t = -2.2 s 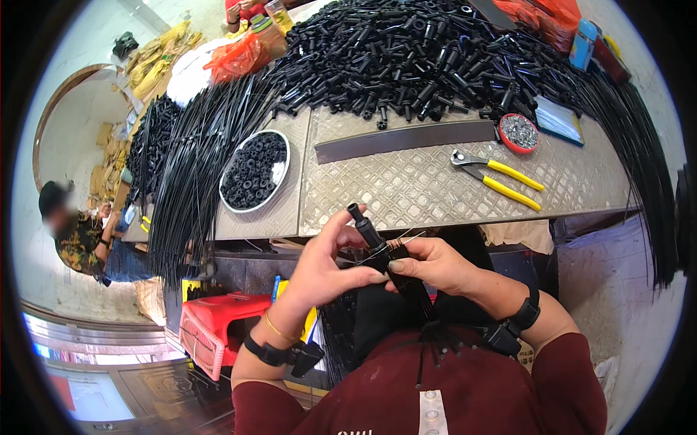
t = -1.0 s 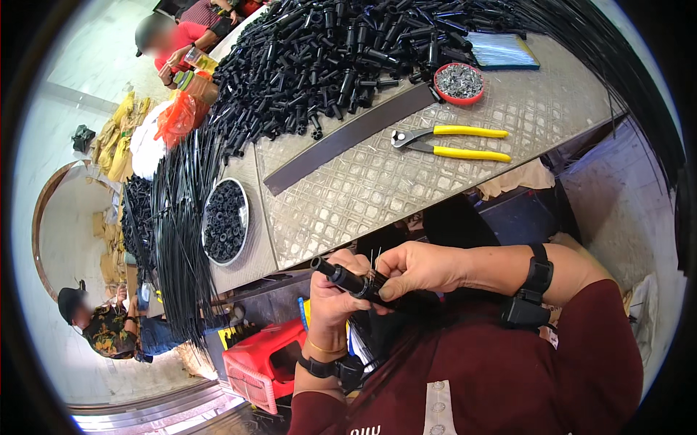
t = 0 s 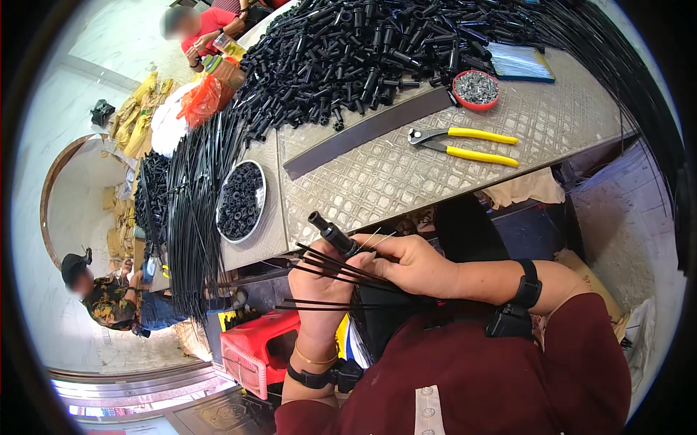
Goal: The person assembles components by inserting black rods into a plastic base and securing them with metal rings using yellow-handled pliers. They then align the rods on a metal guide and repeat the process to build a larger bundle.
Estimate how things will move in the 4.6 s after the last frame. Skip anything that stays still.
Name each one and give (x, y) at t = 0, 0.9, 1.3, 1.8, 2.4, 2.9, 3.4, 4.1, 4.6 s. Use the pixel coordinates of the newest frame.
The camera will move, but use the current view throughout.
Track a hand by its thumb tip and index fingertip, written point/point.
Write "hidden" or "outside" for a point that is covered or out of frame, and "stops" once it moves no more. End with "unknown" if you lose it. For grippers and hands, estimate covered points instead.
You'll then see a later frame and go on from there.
black rod and plastic base assembly: (357, 254) (349, 249) (350, 252) (328, 260) (327, 263) (315, 263) (330, 263) (340, 249) (347, 248)
left hand: (362, 256)/(348, 245) (353, 258)/(343, 241) (344, 259)/(345, 233) (354, 259)/(337, 249) (349, 259)/(335, 253) (344, 257)/(327, 252) (361, 263)/(345, 253) (370, 248)/(351, 245) (378, 247)/(355, 245)
right hand: (362, 268)/(350, 242) (363, 269)/(371, 262) (359, 263)/(369, 256) (343, 265)/(356, 259) (352, 270)/(364, 261) (370, 268)/(361, 246) (355, 266)/(356, 253) (370, 252)/(369, 243) (463, 152)/(467, 137)

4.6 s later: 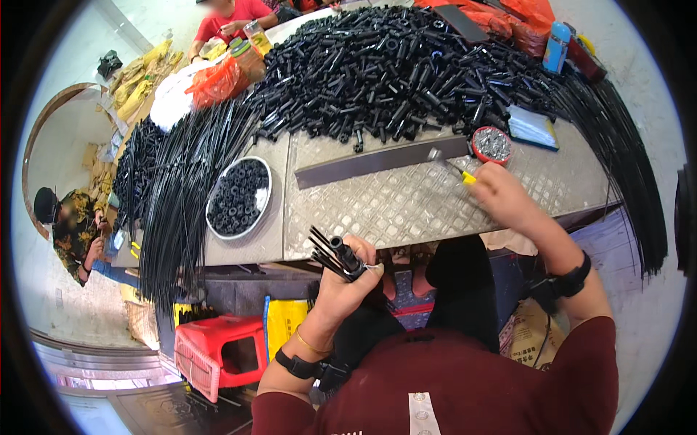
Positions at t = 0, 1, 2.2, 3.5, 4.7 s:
black rod and plastic base assembly: (352, 266) (370, 285) (399, 281) (360, 282) (378, 288)
yellow-handled pliers: (465, 176) (438, 263) (461, 278) (427, 280) (440, 300)
left hand: (381, 271)/(361, 266) (391, 286)/(384, 281) (414, 302)/(399, 277) (397, 305)/(384, 275) (410, 314)/(395, 289)
right hand: (470, 198)/(475, 186) (463, 275)/(459, 267) (478, 302)/(478, 285) (464, 290)/(433, 261) (459, 307)/(462, 317)

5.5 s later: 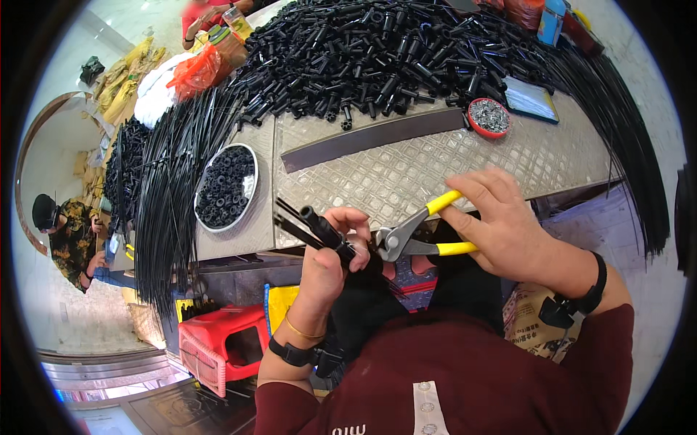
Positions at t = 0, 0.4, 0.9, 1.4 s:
black rod and plastic base assembly: (342, 249) (335, 242) (335, 248) (348, 285)
yellow-handled pliers: (432, 228) (398, 225) (401, 227) (419, 298)
left hand: (334, 257)/(363, 218) (310, 249)/(356, 222) (304, 254)/(361, 234) (388, 310)/(390, 278)
right hand: (464, 239)/(449, 210) (441, 244)/(423, 202) (445, 244)/(429, 204) (450, 303)/(425, 324)

